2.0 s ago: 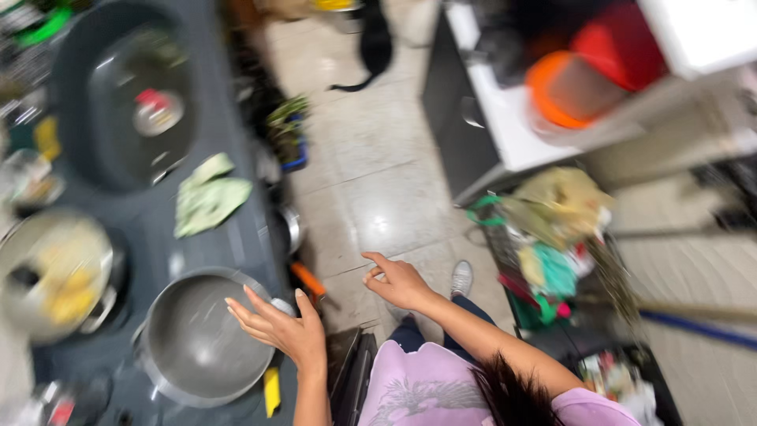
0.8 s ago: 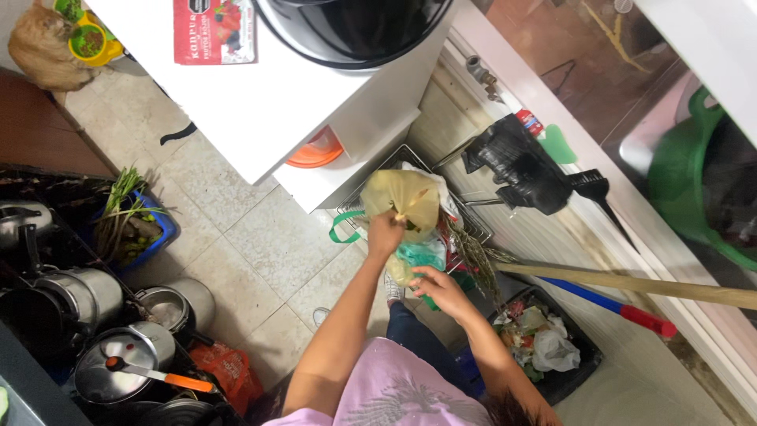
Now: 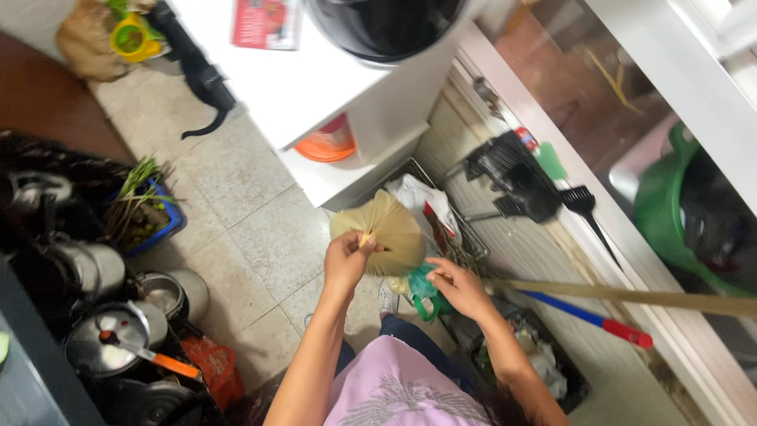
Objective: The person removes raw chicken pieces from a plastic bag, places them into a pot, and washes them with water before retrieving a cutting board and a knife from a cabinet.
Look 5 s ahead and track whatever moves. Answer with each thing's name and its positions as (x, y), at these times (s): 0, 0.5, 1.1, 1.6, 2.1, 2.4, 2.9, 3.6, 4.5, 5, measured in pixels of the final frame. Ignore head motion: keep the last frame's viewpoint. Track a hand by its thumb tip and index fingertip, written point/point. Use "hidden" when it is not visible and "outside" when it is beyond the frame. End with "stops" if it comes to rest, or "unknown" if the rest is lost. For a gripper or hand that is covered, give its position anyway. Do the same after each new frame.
yellow plastic grocery bag: (381, 234) (205, 345) outside outside outside outside outside outside outside outside
left hand: (374, 239)/(378, 242) (206, 305)/(222, 311) outside outside outside outside outside outside outside outside
right hand: (432, 276)/(424, 260) (270, 310)/(240, 277) outside outside outside outside outside outside outside outside

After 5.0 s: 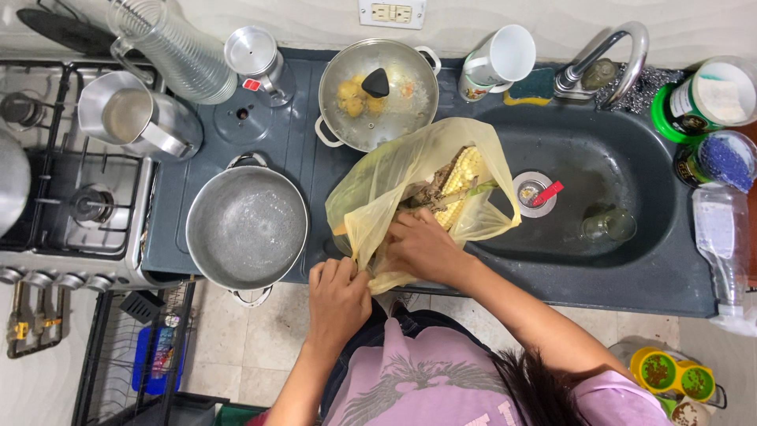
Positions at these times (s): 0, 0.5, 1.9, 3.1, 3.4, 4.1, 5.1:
small clear plastic bag: hidden (397, 240) (136, 223) (154, 229) (117, 210) (57, 225) (66, 165)
smaller raw chicken piece: hidden (397, 238) (240, 225) (265, 209) (245, 203) (233, 227) (256, 222)
left hand: (360, 281)/(360, 289) (349, 279)/(351, 286) (194, 215)/(154, 177) (211, 209)/(204, 213) (183, 219)/(177, 221) (149, 206)/(139, 206) (41, 180)/(22, 173)
right hand: (390, 267)/(395, 256) (405, 230)/(410, 233) (180, 173)/(189, 175) (235, 184)/(233, 181) (213, 195)/(224, 191) (160, 186)/(171, 182) (218, 173)/(216, 166)

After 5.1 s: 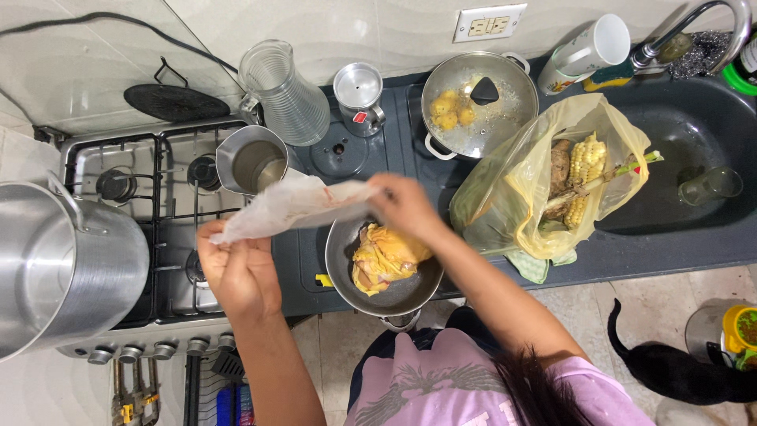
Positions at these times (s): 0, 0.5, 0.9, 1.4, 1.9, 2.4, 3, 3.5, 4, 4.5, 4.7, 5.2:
small clear plastic bag: (296, 206) (390, 151) (368, 152) (356, 169) (356, 169) (356, 169) (390, 170) (369, 175) stops
smaller raw chicken piece: (403, 245) (403, 245) (403, 245) (403, 236) hidden hidden (403, 232) (397, 233) (407, 215) (409, 222) (412, 221) (423, 217)
left hand: (241, 231)/(223, 227) (311, 243)/(312, 224) (320, 255)/(319, 246) (356, 253)/(353, 254) (340, 251)/(338, 258) (334, 227)/(341, 228) (373, 181)/(352, 166) (377, 237)/(369, 229) (373, 271)/(360, 252) (361, 261)/(358, 261) (365, 266)/(361, 265) (378, 285)/(374, 249)
right hand: (368, 199)/(363, 193) (434, 125)/(429, 118) (412, 136)/(415, 133) (392, 193)/(396, 160) (368, 249)/(362, 237) (370, 237)/(364, 230) (419, 205)/(417, 200) (404, 264)/(389, 224) (416, 225)/(419, 205) (422, 226)/(429, 218) (423, 224)/(434, 214) (433, 212)/(447, 210)

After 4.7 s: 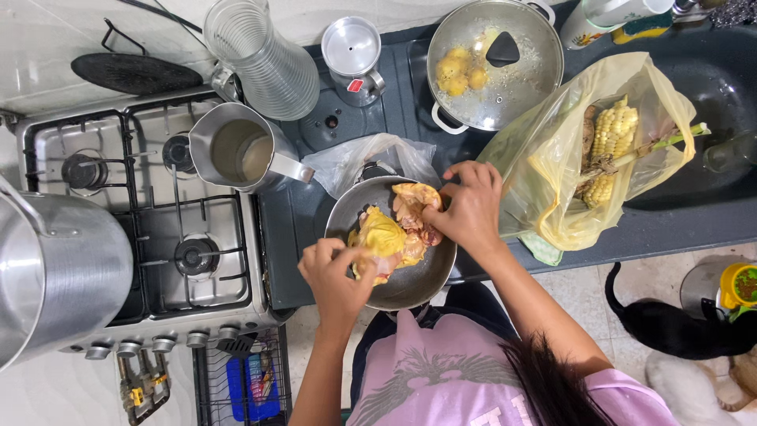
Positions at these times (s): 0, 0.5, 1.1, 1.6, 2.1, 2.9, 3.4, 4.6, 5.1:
gray two-handled pot: (390, 244) (390, 244) (390, 244) (390, 244) (388, 236) (400, 229) (683, 152) (641, 124) (658, 110)
larger raw chicken piece: (383, 243) (385, 241) (381, 233) (385, 235) (716, 97) stops
smaller raw chicken piece: (416, 208) (429, 204) (432, 211) (433, 216) (533, 149) stops
left hand: (367, 262)/(363, 262) (381, 278)/(376, 242) (363, 235)/(352, 225) (371, 219)/(365, 215) (336, 244)/(329, 226) (327, 231)/(299, 199) (638, 156)/(618, 103) outside (716, 160)/(665, 142)
right hand: (429, 211)/(441, 200) (441, 200)/(456, 197) (439, 209)/(455, 204) (436, 212)/(456, 212) (427, 241)/(446, 243) (471, 264)/(461, 222) (734, 222)/(736, 191) (713, 138)/(702, 107) (682, 89)/(670, 85)

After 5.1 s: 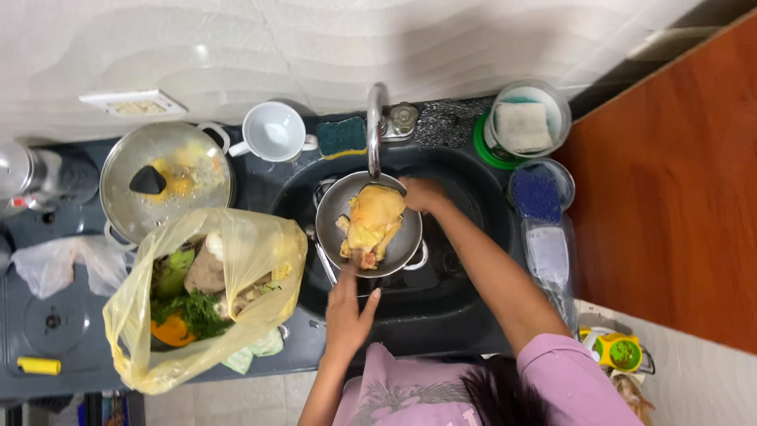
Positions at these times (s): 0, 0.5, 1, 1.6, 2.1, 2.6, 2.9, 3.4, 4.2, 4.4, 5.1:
larger raw chicken piece: (364, 237) (364, 237) (364, 237) (364, 237) (364, 237) (364, 237) (364, 237) (364, 237) (391, 220) (386, 215) (390, 219)
smaller raw chicken piece: (378, 207) (378, 207) (374, 204) (369, 202) (363, 198) (366, 195) (346, 194) stops
left hand: (377, 291)/(351, 263) (360, 252)/(336, 262) (372, 233)/(349, 217) (375, 190)/(376, 184) (368, 195)/(371, 197) (377, 199)/(362, 188) (344, 207)/(335, 203) (381, 249)/(380, 209) (372, 208)/(374, 192) (357, 202)/(365, 189) (381, 203)/(379, 194)
right hand: (396, 205)/(399, 196) (400, 124)/(408, 121) (408, 125)/(394, 111) (372, 190)/(375, 192) (363, 192)/(371, 191) (375, 191)/(383, 195) (378, 191)/(385, 196) (374, 195)/(383, 200) (382, 192)/(382, 196) (395, 204)/(394, 206) (378, 196)/(378, 193)

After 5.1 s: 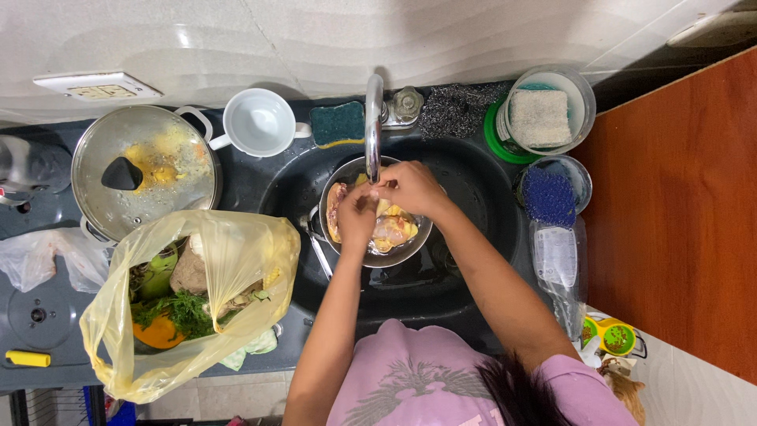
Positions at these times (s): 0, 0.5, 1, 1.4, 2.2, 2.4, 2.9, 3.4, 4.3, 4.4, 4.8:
larger raw chicken piece: (389, 221) (381, 220) (383, 214) (387, 215) (379, 200) (379, 201) (376, 203) (374, 205) (376, 201) (379, 200) (366, 214)
left hand: (380, 198)/(378, 189) (352, 205)/(357, 190) (392, 240)/(389, 217) (397, 228)/(391, 220) (389, 210)/(375, 188) (383, 207)/(376, 192) (360, 195)/(358, 191) (355, 191)/(357, 187) (374, 220)/(357, 214) (372, 222)/(359, 213) (356, 219)/(357, 229)
right hand: (376, 193)/(377, 189) (367, 193)/(380, 193) (366, 192)/(382, 190) (369, 191)/(381, 192) (378, 192)/(380, 193) (378, 196)/(378, 190) (382, 187)/(382, 185) (372, 198)/(377, 197) (378, 174)/(379, 173) (386, 165)/(385, 165) (372, 188)/(367, 181)

